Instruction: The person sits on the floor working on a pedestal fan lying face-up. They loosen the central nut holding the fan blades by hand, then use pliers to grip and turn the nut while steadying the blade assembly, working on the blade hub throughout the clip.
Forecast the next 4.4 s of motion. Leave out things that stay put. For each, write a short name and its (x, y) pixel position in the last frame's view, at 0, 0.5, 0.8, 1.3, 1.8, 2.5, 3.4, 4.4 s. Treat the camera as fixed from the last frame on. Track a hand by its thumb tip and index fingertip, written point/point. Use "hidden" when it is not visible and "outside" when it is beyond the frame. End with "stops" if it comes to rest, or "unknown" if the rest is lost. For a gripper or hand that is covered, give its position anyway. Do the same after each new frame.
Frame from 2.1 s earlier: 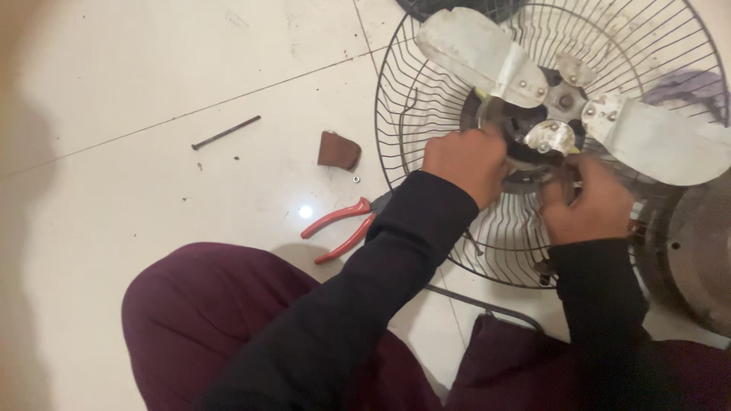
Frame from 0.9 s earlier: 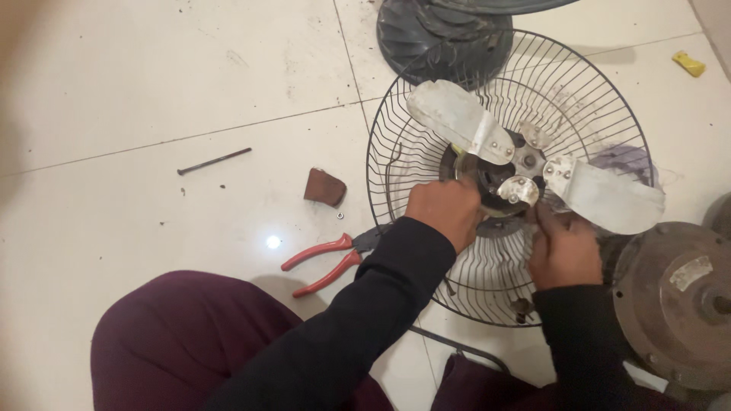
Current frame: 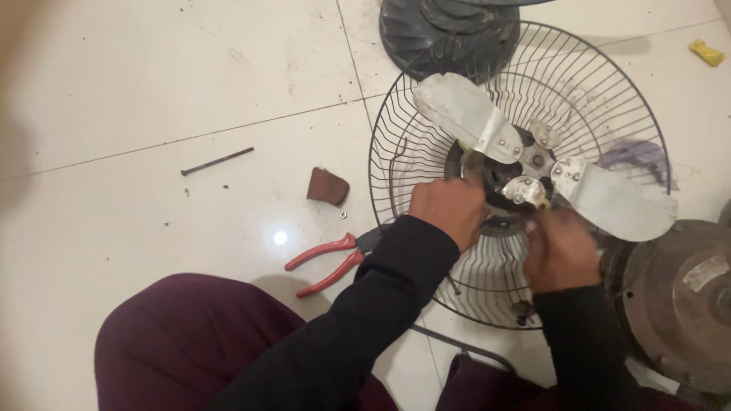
brown sandpaper piece: hidden (563, 226) (568, 226) (563, 246) hidden hidden hidden hidden
left hand: (476, 215)/(466, 198) (484, 219)/(467, 203) (485, 218)/(470, 202) (489, 219)/(473, 205) (491, 219)/(477, 204) (491, 219)/(475, 205) (493, 220)/(477, 207) (485, 221)/(471, 206)
right hand: (536, 227)/(533, 211) (547, 219)/(550, 215) (541, 219)/(555, 209) (543, 244)/(559, 243) (553, 240)/(546, 214) (544, 226)/(551, 206) (544, 226)/(550, 227) (541, 226)/(549, 223)

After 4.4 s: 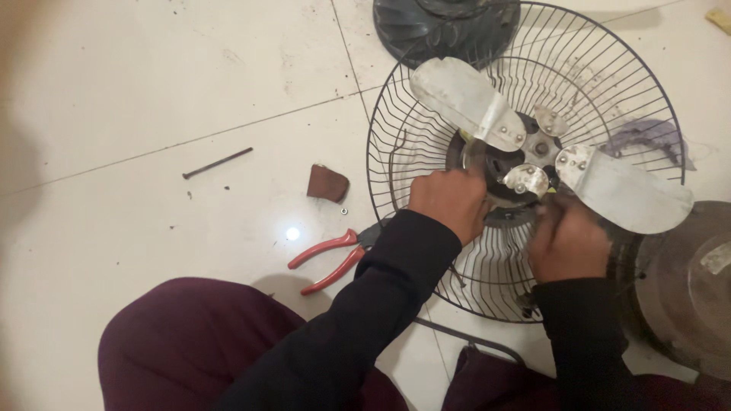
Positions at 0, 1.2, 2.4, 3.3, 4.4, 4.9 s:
metal fan blade assembly: (540, 148) (544, 146) (548, 149) (551, 149) (555, 146) (557, 146)
left hand: (482, 207)/(467, 191) (483, 202)/(468, 189) (488, 204)/(473, 187) (492, 205)/(476, 194) (495, 201)/(481, 192) (493, 200)/(483, 192)
right hand: (540, 209)/(547, 206) (548, 207)/(550, 204) (543, 209)/(545, 208) (544, 212)/(544, 202) (555, 224)/(562, 216) (549, 229)/(549, 216)

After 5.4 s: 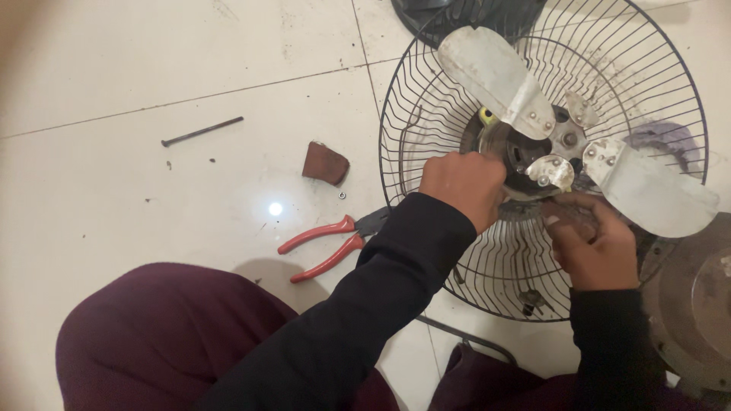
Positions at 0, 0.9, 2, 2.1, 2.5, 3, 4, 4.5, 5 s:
brown sandpaper piece: (574, 221) (574, 222) (549, 230) (563, 221) (552, 223) (570, 225) hidden hidden hidden
right hand: (554, 225)/(559, 204) (553, 211)/(569, 206) (536, 213)/(550, 217) (544, 210)/(557, 219) (530, 219)/(543, 211) (549, 223)/(552, 211) (551, 210)/(554, 214) (523, 226)/(527, 231) (523, 219)/(521, 224)

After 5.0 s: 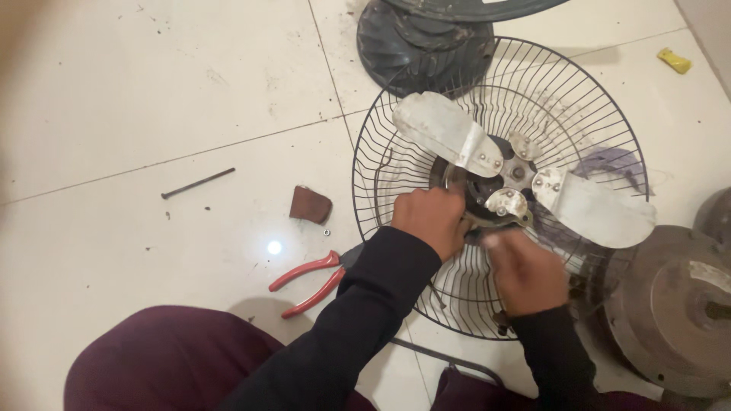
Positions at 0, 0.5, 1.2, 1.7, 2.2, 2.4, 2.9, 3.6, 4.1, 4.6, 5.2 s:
metal fan blade assembly: (519, 174) (519, 171) (518, 161) (517, 165) (517, 165) (517, 165) (507, 155) stops
brown sandpaper piece: hidden hidden hidden (522, 233) (516, 236) (514, 233) (625, 202) (607, 251) hidden hidden (633, 272)
left hand: (465, 223)/(450, 202) (467, 222)/(451, 206) (467, 217)/(455, 204) (463, 224)/(455, 204) (447, 229)/(442, 216) (443, 229)/(440, 220) (449, 238)/(445, 228) (369, 138)/(355, 136) (367, 151)/(364, 170) (365, 154)/(366, 172) (359, 148)/(362, 169)
right hand: (493, 243)/(493, 248) (490, 245)/(492, 248) (494, 249)/(493, 254) (537, 235)/(527, 229) (529, 237)/(521, 229) (520, 235)/(519, 220) (629, 214)/(634, 214) (614, 269)/(604, 276) (527, 359)/(527, 368) (501, 303)/(484, 309) (634, 278)/(634, 272)

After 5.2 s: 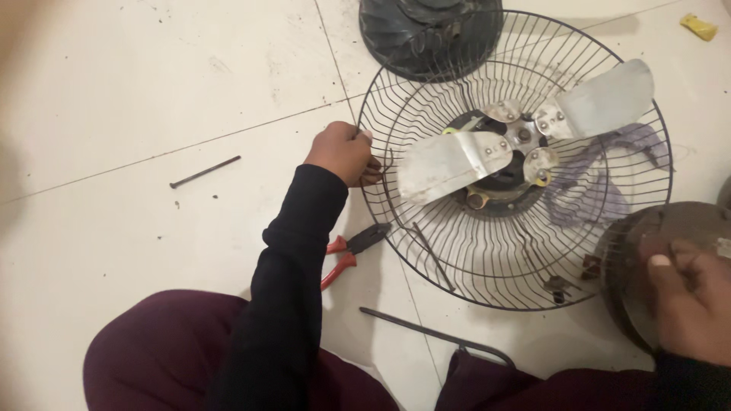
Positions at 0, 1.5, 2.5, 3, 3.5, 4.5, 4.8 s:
brown sandpaper piece: (654, 251) (585, 183) (541, 185) (544, 178) (546, 182) hidden hidden
left hand: (367, 132)/(371, 154) (518, 174)/(516, 152) (500, 168)/(515, 156) (500, 163)/(517, 154) (504, 165)/(519, 158) (503, 171)/(510, 155) (502, 172)/(521, 147)
right hand: (655, 257)/(656, 251) (564, 187)/(575, 151) (534, 185)/(533, 183) (532, 177)/(534, 182) (538, 176)/(536, 181) (569, 178)/(536, 183) (572, 183)/(533, 185)

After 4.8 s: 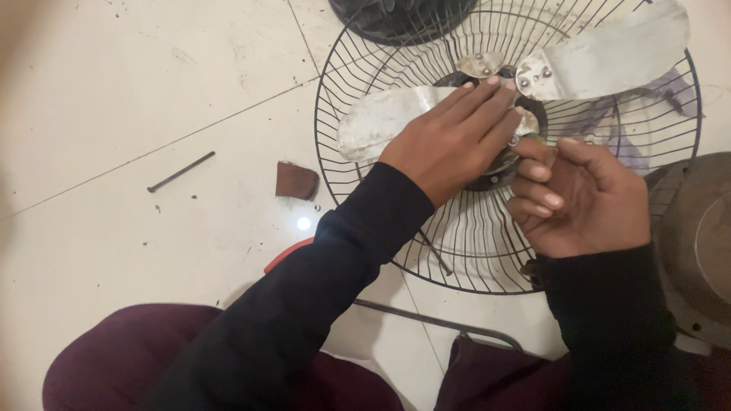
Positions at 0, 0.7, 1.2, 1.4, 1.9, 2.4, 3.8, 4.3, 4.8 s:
metal fan blade assembly: (503, 92) (502, 92) (499, 91) (500, 92) (502, 92) (504, 95) (518, 97) (522, 94) (528, 94)
brown sandpaper piece: hidden (542, 143) (571, 138) (562, 134) (568, 126) hidden (531, 156) (549, 148) (570, 149)
left hand: (492, 140)/(509, 108) (488, 138)/(507, 107) (466, 147)/(490, 107) (485, 139)/(492, 109) (452, 143)/(473, 80) (459, 129)/(471, 82) (479, 130)/(481, 95) (478, 136)/(491, 85) (486, 128)/(492, 85)
right hand: (571, 144)/(527, 150) (525, 139)/(525, 149) (552, 129)/(542, 127) (530, 129)/(527, 122) (529, 130)/(534, 116) (504, 147)/(508, 139) (511, 146)/(531, 133) (526, 134)/(542, 134) (536, 137)/(555, 136)

